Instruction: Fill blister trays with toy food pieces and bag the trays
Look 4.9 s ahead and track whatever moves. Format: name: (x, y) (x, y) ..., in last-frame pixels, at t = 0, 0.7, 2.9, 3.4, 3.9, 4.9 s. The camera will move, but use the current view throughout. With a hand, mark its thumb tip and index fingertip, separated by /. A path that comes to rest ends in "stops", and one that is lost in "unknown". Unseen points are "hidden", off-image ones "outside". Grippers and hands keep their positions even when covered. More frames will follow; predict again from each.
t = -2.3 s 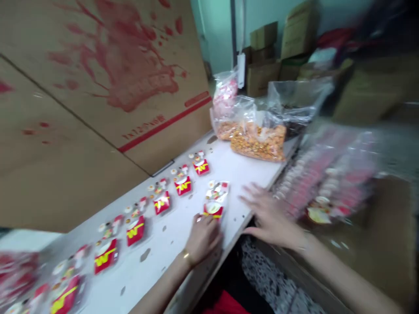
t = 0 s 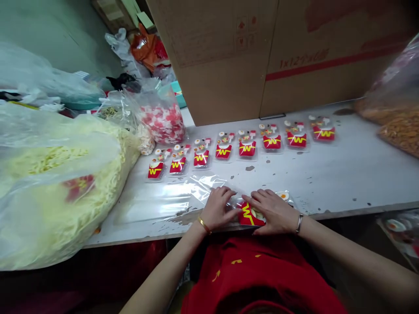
toy food blister tray with red fries box: (262, 210) (258, 203) hidden hidden (331, 185) (331, 185)
toy food blister tray with red fries box: (247, 145) (247, 145) (247, 160) (243, 193) (238, 198) (243, 206)
clear plastic sleeve bag: (213, 196) (215, 194) hidden hidden (330, 187) (330, 187)
clear plastic sleeve bag: hidden hidden hidden (155, 204) (172, 200) (193, 201)
left hand: (239, 210)/(238, 198) (232, 215)/(231, 221) (254, 183)/(254, 176) (190, 190)/(186, 190) (198, 195)/(197, 200) (213, 207)/(216, 203)
right hand: (256, 234)/(242, 197) (242, 216)/(241, 188) unknown

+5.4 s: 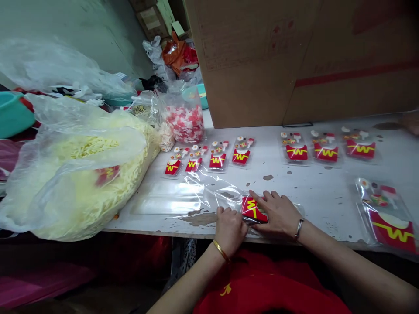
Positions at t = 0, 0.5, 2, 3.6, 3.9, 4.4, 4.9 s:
toy food blister tray with red fries box: (266, 209) (266, 209) (268, 203) (398, 219) (389, 215) stops
toy food blister tray with red fries box: (242, 152) (242, 152) (242, 152) (248, 170) (254, 203) (250, 206) (257, 220)
clear plastic sleeve bag: (219, 196) (229, 203) (239, 216) (394, 221) (387, 217) stops
clear plastic sleeve bag: hidden hidden hidden hidden (175, 199) (174, 202) (204, 206)
left hand: (242, 222)/(242, 227) (246, 221)/(244, 226) (250, 203)/(249, 203) (258, 192)/(257, 184) (227, 203)/(226, 197) (205, 197)/(205, 201) (236, 201)/(234, 205)
right hand: (255, 224)/(251, 191) (256, 223)/(254, 191) (297, 208)/(299, 199) (370, 190)/(391, 171) (265, 228)/(248, 190) (249, 226)/(241, 192) (259, 244)/(244, 201)

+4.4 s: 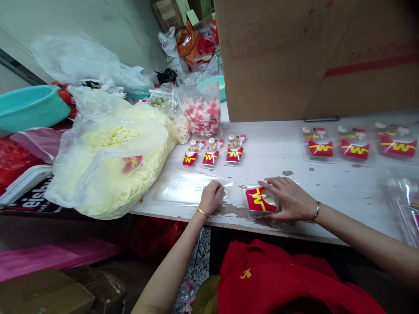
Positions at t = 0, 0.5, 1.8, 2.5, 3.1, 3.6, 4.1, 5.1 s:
toy food blister tray with red fries box: (268, 198) (277, 212) (288, 205) (289, 198) (280, 218) outside outside outside
toy food blister tray with red fries box: (319, 144) (319, 144) (319, 144) (319, 144) (319, 144) (319, 144) (316, 141) (266, 210)
clear plastic sleeve bag: (196, 189) (225, 194) (248, 198) (261, 207) (279, 220) outside outside outside
left hand: (223, 187)/(223, 191) (256, 193)/(253, 196) (278, 216)/(274, 216) (279, 200)/(277, 200) (312, 175)/(303, 178) (343, 168)/(333, 156) (325, 165)/(328, 158) (214, 187)/(213, 190)
right hand: (269, 217)/(260, 184) (279, 235)/(264, 192) (280, 222)/(274, 186) (320, 200)/(316, 190) (318, 184)/(318, 185) outside outside (271, 227)/(254, 195)

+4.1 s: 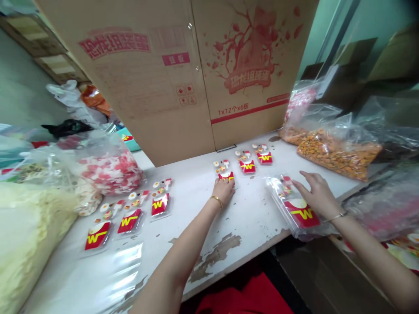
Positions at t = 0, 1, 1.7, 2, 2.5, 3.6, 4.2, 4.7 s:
toy food blister tray with red fries box: (225, 173) (197, 269) (204, 270) (203, 270) (206, 257) (212, 249) (211, 264) (250, 219)
clear plastic sleeve bag: hidden (81, 304) (131, 282) (132, 286) (150, 272) (188, 279) (209, 269) (251, 223)
left hand: (234, 191)/(235, 184) (135, 272)/(135, 277) (180, 278)/(182, 266) (181, 277)/(185, 254) (185, 288)/(185, 296) (198, 261)/(197, 260) (221, 210)/(218, 214) (199, 197)/(192, 189)
right hand: (293, 184)/(295, 174) (204, 290)/(181, 257) (209, 291)/(185, 255) (207, 294)/(187, 255) (201, 281)/(190, 243) (228, 244)/(234, 227) (225, 218)/(228, 218) (241, 248)/(244, 219)

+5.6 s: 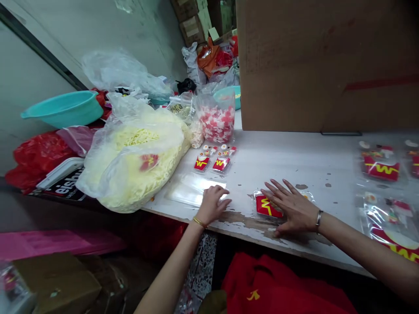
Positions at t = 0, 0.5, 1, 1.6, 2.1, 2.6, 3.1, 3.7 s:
toy food blister tray with red fries box: (280, 205) (271, 217) (282, 223) (284, 221) (283, 218) (279, 215) (272, 217) (264, 231)
clear plastic sleeve bag: (196, 191) (205, 196) (233, 194) (238, 195) (245, 203) (257, 217) (264, 220) (286, 235)
left hand: (233, 203)/(232, 196) (234, 198)/(232, 202) (261, 207)/(260, 206) (248, 216)/(246, 221) (270, 231)/(263, 234) (265, 216)/(270, 205) (289, 218)/(283, 216) (311, 191)/(298, 192)
right hand: (275, 233)/(262, 192) (266, 235)/(255, 198) (275, 243)/(263, 204) (268, 235)/(267, 200) (266, 231)/(268, 197) (273, 220)/(273, 203) (306, 219)/(303, 206) (314, 199)/(316, 201)

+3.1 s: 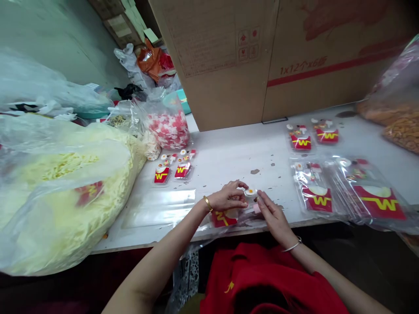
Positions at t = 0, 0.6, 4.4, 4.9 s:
toy food blister tray with red fries box: (237, 209) (238, 224) hidden outside
toy food blister tray with red fries box: (326, 132) (326, 132) (344, 129) (343, 165)
clear plastic sleeve bag: (223, 218) (237, 227) hidden outside
left hand: (246, 207)/(242, 206) (256, 177)/(248, 181) (353, 146)/(349, 143) (351, 194)/(343, 195)
right hand: (259, 202)/(257, 191) (259, 184)/(261, 185) unknown

